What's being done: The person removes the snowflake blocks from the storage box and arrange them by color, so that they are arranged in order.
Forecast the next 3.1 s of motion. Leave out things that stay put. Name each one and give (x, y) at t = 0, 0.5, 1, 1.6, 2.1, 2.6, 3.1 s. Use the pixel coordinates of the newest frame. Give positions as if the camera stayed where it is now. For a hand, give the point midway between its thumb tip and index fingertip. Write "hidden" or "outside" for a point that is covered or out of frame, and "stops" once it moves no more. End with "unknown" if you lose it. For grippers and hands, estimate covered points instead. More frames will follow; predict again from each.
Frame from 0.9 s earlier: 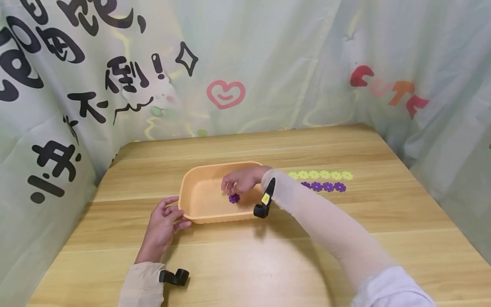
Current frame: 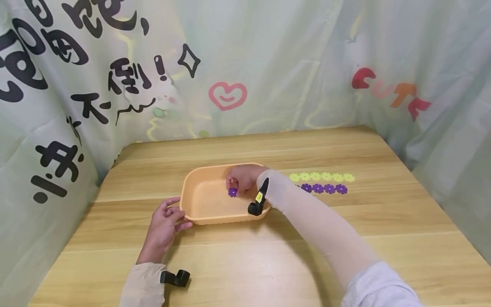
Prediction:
purple snowflake block: (232, 193) (233, 187) (247, 181) (274, 172) (308, 175) (342, 179) hidden
right hand: (238, 195) (237, 192) (248, 185) (278, 174) (312, 177) (346, 181) unknown

